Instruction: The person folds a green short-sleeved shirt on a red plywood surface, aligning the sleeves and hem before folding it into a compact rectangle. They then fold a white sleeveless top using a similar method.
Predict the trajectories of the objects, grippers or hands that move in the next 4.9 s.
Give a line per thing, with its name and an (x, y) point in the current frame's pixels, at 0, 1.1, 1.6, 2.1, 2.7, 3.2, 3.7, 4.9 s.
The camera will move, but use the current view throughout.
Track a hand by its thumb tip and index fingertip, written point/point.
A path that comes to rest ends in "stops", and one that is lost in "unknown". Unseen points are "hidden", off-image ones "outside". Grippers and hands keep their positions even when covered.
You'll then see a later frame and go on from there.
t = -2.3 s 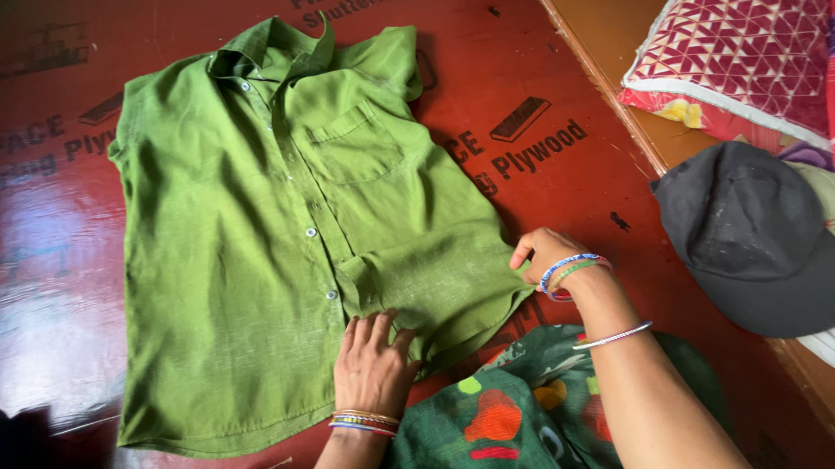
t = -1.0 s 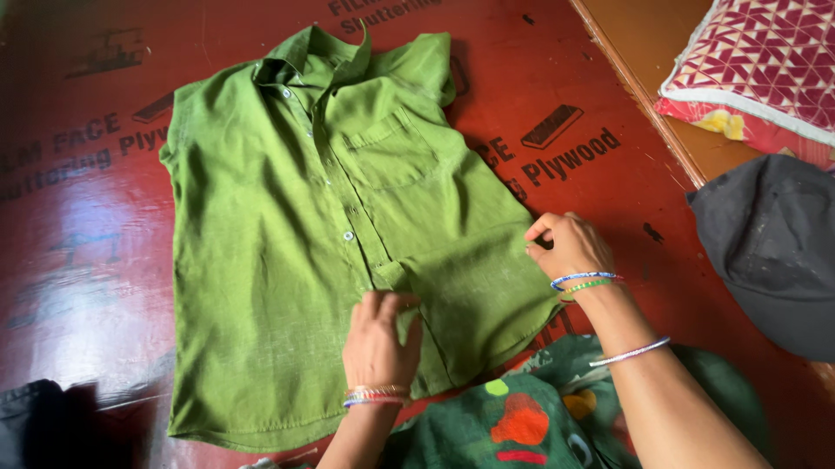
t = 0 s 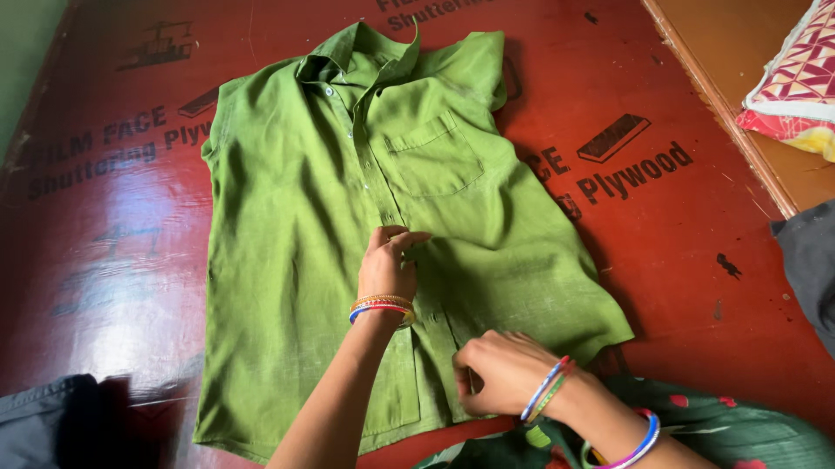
green short-sleeved shirt: (391, 234) (388, 249) (387, 246) (390, 246) (389, 253) (392, 258) (393, 257) (381, 223)
left hand: (410, 261)/(428, 231) (408, 406)/(396, 382) (399, 396)/(399, 389) (402, 396)/(403, 394) (423, 433)/(412, 398) (304, 381)/(265, 351) (281, 376)/(262, 365) (416, 334)/(407, 312)
right hand: (474, 402)/(476, 388) (440, 382)/(432, 374) (434, 378)/(431, 368) (435, 375)/(433, 362) (475, 410)/(466, 386) (554, 293)/(571, 252) (554, 292)/(575, 270) (430, 350)/(411, 305)

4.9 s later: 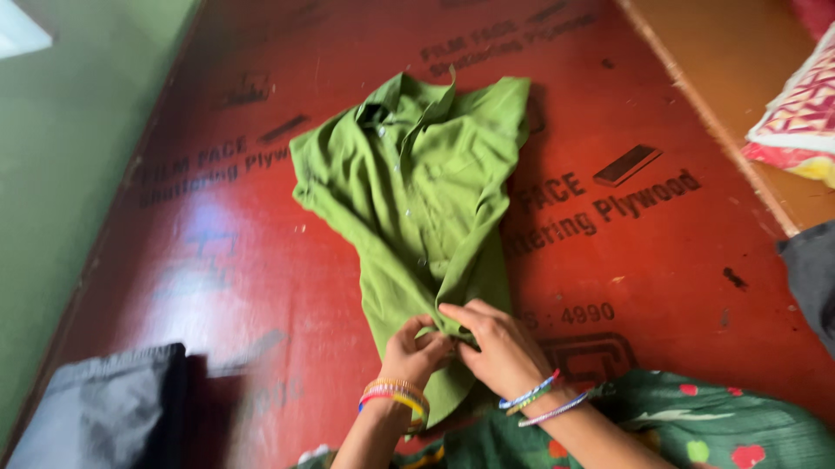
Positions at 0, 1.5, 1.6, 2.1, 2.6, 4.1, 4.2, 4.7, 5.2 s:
green short-sleeved shirt: (420, 237) (505, 292) (509, 302) (539, 306) (565, 295) (543, 283) (544, 297) (557, 304) (558, 310)
left hand: (445, 338)/(437, 320) (459, 359)/(457, 353) (463, 363)/(460, 360) (369, 376)/(371, 367) (384, 300)/(382, 283) (340, 328)/(364, 318) (352, 329)/(358, 323) (367, 343)/(370, 343) (384, 300)/(384, 275)
right hand: (459, 346)/(444, 306) (711, 273)/(687, 270) (731, 269)/(701, 265) (748, 275)/(723, 267) (790, 266)/(764, 248) (479, 348)/(465, 311) (492, 283)/(502, 274) (519, 252)/(514, 247) (495, 303)/(494, 269)

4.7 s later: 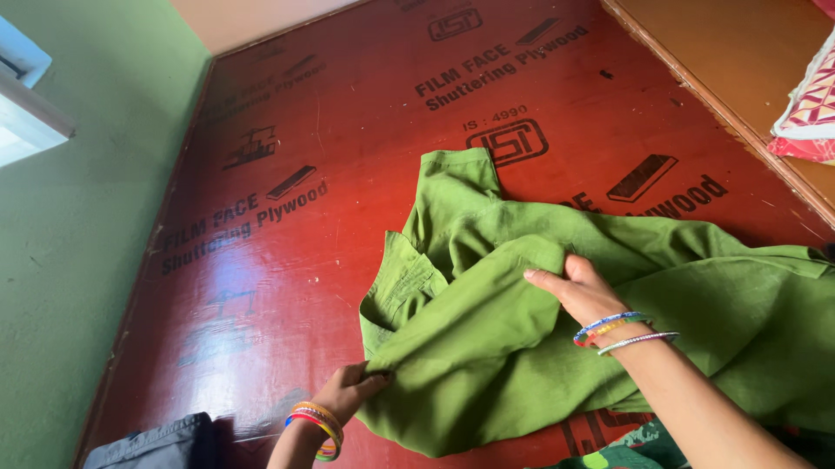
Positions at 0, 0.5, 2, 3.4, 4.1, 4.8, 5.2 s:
green short-sleeved shirt: (574, 323) (575, 332) (560, 324) (550, 325) (564, 306) (553, 310) (561, 337)
left hand: (385, 381)/(389, 378) (395, 338)/(393, 312) (396, 331)/(393, 319) (361, 336)/(347, 323) (429, 415)/(411, 385) (413, 430)/(419, 410) (402, 456)/(411, 448)
right hand: (526, 275)/(522, 268) (506, 332)/(502, 294) (486, 360)/(482, 344) (685, 284)/(696, 255) (783, 331)/(807, 329) (812, 320)/(816, 321) outside

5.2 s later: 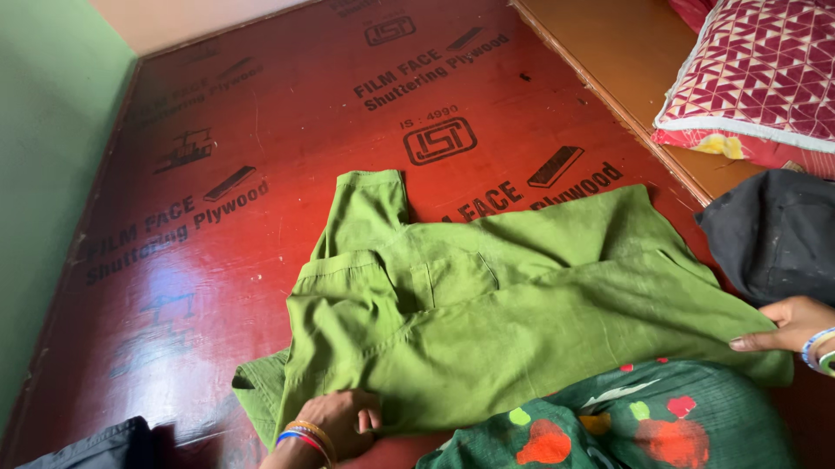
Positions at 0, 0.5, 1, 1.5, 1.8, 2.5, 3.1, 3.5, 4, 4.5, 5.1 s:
green short-sleeved shirt: (502, 313) (486, 298) (478, 302) (492, 305) (488, 313) (508, 339) (519, 341) (523, 336) (507, 334) (507, 327) (497, 324)
left hand: (363, 431)/(371, 424) (389, 405)/(391, 388) (484, 378)/(495, 321) (458, 370)/(464, 311) (451, 351)/(454, 311) (411, 372)/(393, 309) (379, 357)/(371, 307) (384, 366)/(370, 319) (394, 364)/(374, 313) (402, 368)/(377, 322) (335, 335)/(310, 311)
right hand: (720, 341)/(724, 328) (737, 345)/(743, 306) (581, 327)/(568, 279) (532, 332)/(530, 299) (529, 337)/(537, 316) (409, 353)/(419, 326) (412, 347)/(412, 334) (423, 343)/(392, 289) (422, 353)/(397, 316) (430, 351)/(403, 324) (406, 321)/(405, 292)

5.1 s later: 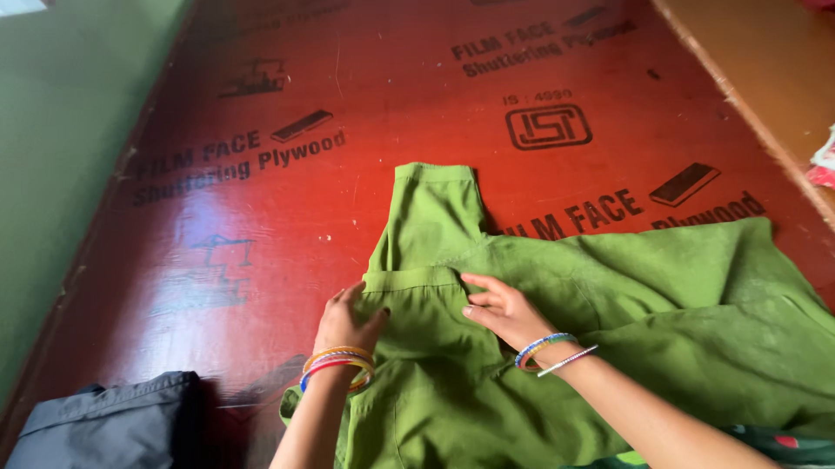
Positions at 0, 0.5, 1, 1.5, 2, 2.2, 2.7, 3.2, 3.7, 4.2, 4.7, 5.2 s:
green short-sleeved shirt: (574, 339) (550, 345) (577, 385) (574, 370) stops
left hand: (386, 310)/(361, 278) (388, 300)/(364, 267) (398, 315)/(383, 291) (369, 331)/(372, 269) (390, 305)/(375, 257) (373, 307)/(353, 264) (359, 302)/(382, 292) (368, 315)/(359, 268) (367, 346)/(356, 275) (368, 352)/(363, 283) (367, 369)/(373, 294) (420, 356)/(444, 303)
right hand: (468, 313)/(468, 279) (474, 316)/(466, 270) (478, 320)/(465, 289) (473, 312)/(472, 278) (477, 302)/(485, 291) (482, 302)/(476, 280) (475, 300)/(460, 289) (471, 325)/(457, 265) (465, 350)/(454, 280) (459, 349)/(450, 299) (463, 358)/(450, 307) (472, 356)/(452, 306)

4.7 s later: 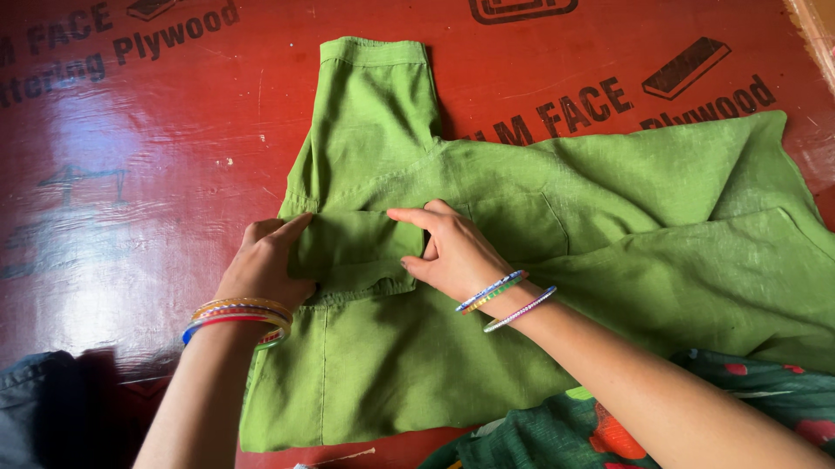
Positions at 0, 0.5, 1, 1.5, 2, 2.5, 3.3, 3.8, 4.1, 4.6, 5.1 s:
green short-sleeved shirt: (517, 267) (513, 266) (514, 265) (511, 268) (516, 267) (506, 257) (502, 242) (510, 261) (515, 247) (482, 245) (478, 249)
left hand: (309, 289)/(307, 211) (362, 268)/(382, 212) (372, 283)/(355, 211) (330, 262)/(310, 217) (319, 270)/(304, 205) (306, 242)/(299, 225) (299, 305)/(309, 283) (332, 327)/(325, 299) (364, 332)/(369, 309) (310, 311)/(320, 268) (304, 311)/(313, 268)
right hand: (406, 266)/(389, 215) (413, 261)/(387, 212) (404, 264)/(398, 223) (401, 265)/(400, 207) (413, 258)/(410, 209) (408, 236)/(409, 222) (426, 278)/(415, 279) (404, 360)/(407, 343) (477, 280)/(449, 282) (606, 240)/(592, 220) (699, 258)/(693, 245)

